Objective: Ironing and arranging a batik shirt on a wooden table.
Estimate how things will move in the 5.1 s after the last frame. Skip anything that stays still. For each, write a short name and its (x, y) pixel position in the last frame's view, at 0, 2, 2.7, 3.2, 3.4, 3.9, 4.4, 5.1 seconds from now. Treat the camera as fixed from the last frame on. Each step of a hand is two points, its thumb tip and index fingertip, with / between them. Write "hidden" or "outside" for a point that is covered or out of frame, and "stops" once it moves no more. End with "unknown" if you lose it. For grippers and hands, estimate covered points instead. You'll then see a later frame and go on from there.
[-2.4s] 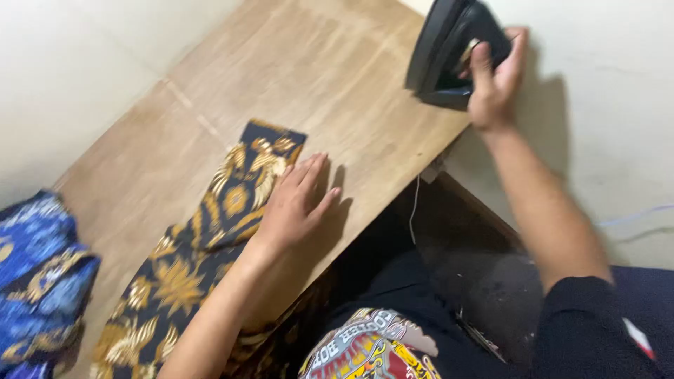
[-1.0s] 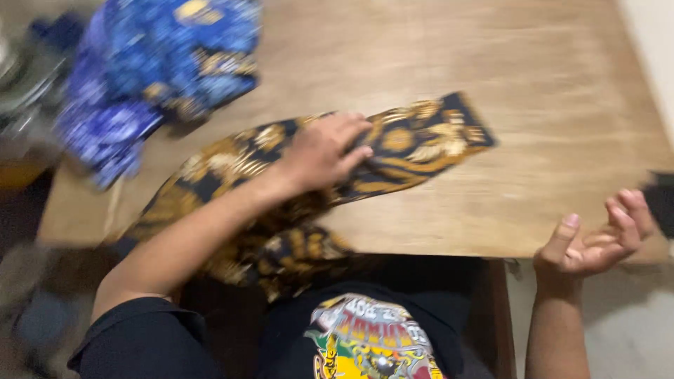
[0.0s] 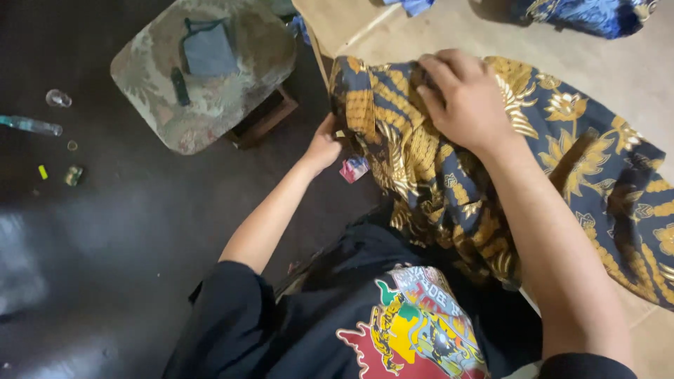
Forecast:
black and gold batik shirt: (463, 179) outside outside outside (673, 240) outside outside outside
left hand: (349, 141)/(345, 105) outside outside unknown

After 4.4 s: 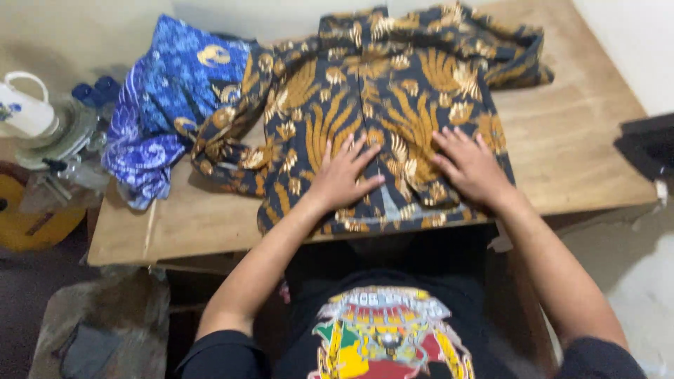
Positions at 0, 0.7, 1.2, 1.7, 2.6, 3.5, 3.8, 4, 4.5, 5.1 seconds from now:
black and gold batik shirt: (374, 116) (383, 124) (384, 128) (390, 129) (381, 137) (368, 132) (373, 133) stops
left hand: (385, 179)/(379, 148) (413, 200)/(415, 178) (409, 191)/(405, 184) (394, 168)/(393, 165) (358, 214)/(356, 202) (317, 216)/(330, 197) (260, 233)/(276, 210) (257, 219)/(257, 211) (274, 221)/(269, 222) (272, 225)/(261, 208)
right hand: (435, 160)/(432, 131) (443, 154)/(444, 131) (449, 152)/(447, 131) (470, 177)/(466, 156) (457, 189)/(451, 181) (391, 195)/(383, 192) (392, 208)/(391, 209) (390, 212)/(392, 211) (454, 186)/(457, 174) (515, 187)/(520, 164)

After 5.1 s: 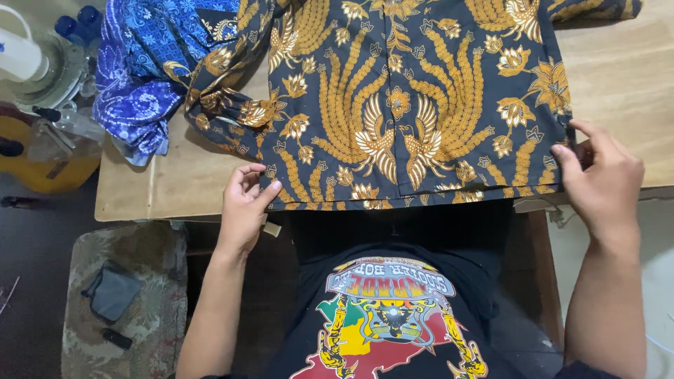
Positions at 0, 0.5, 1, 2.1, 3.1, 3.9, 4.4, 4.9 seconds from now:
black and gold batik shirt: (400, 76) (400, 79) (402, 78) (410, 83) (410, 85) (410, 85) (410, 84) (408, 90)
left hand: (276, 187)/(264, 168) (272, 171)/(264, 157) (271, 177)/(260, 150) (289, 199)/(266, 161) (404, 202)/(405, 196) (409, 208)/(411, 200) (399, 208)/(407, 208) (406, 197)/(408, 195)
right hand: (563, 151)/(576, 122) (554, 163)/(573, 130) (572, 163)/(582, 133) (577, 186)/(604, 139) (427, 200)/(416, 198) (424, 197)/(416, 197) (424, 204)/(417, 207) (424, 202)/(419, 204)

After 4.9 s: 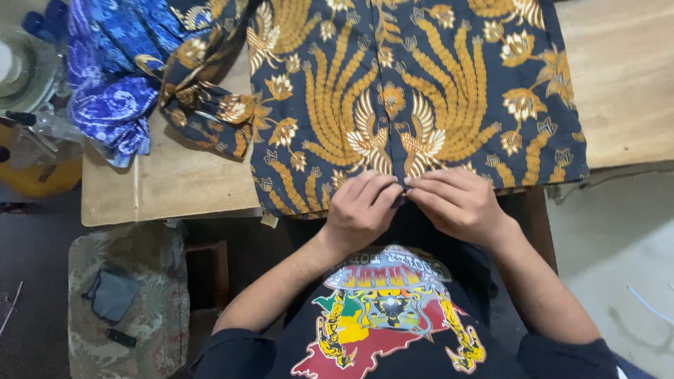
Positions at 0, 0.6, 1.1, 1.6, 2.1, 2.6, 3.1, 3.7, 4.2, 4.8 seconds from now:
black and gold batik shirt: (393, 76) (395, 79) (393, 79) (397, 78) (393, 76) (395, 76) (397, 77) (384, 85) (392, 68) (385, 19)
left hand: (397, 188)/(400, 185) (391, 179)/(403, 178) (394, 177)/(398, 189) (402, 188)/(409, 182) (384, 193)/(395, 182) (326, 212)/(331, 201) (297, 214)/(301, 205) (254, 56)/(227, 45) outside outside
right hand: (417, 192)/(412, 194) (413, 198)/(410, 190) (423, 192)/(414, 192) (425, 187)/(421, 190) (453, 189)/(444, 181) (519, 190)/(502, 179) (551, 193)/(544, 182) (510, 21)/(533, 29) outside outside

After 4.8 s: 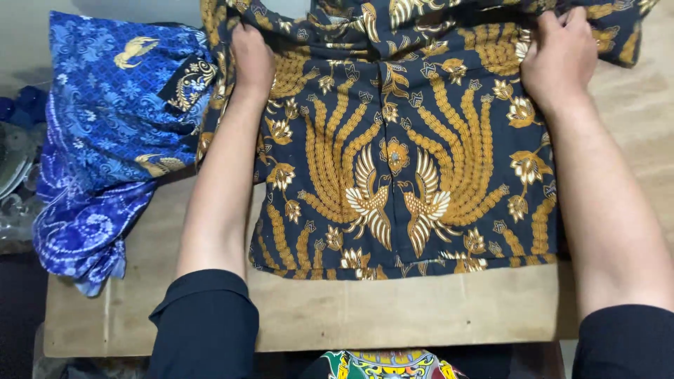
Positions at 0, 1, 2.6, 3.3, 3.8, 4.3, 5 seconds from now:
black and gold batik shirt: (395, 111) (389, 191) (415, 190) (393, 174) (390, 175) (397, 187) (400, 227)
left hand: (254, 45)/(259, 33) (416, 308)/(419, 283) (429, 272)/(431, 261) (423, 273)/(431, 271) (432, 282)/(436, 278) (432, 288)/(437, 278) (297, 305)/(283, 285)
right hand: (540, 31)/(540, 31) (445, 296)/(438, 281) unknown

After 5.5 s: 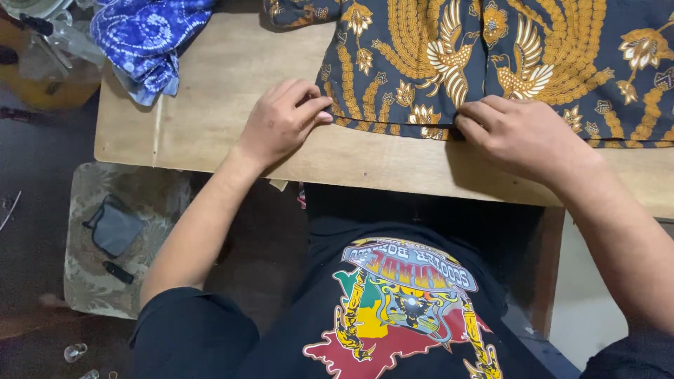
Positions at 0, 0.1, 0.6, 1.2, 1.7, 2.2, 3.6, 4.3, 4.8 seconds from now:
black and gold batik shirt: (493, 29) (494, 28) (497, 22) (495, 12) outside outside outside outside outside
left hand: (332, 115)/(328, 100) (329, 107)/(327, 101) (335, 101)/(339, 88) (330, 121)/(335, 111) (331, 128)/(339, 114) (310, 126)/(315, 93) (323, 126)/(334, 123) (468, 110)/(476, 92) (477, 126)/(498, 100)
right hand: (479, 132)/(464, 111) (475, 129)/(471, 109) (497, 103)/(491, 100) (486, 133)/(474, 114) (480, 134)/(472, 128) (476, 138)/(477, 135) (490, 133)/(485, 138) (514, 135)/(511, 120) (574, 67)/(575, 56)

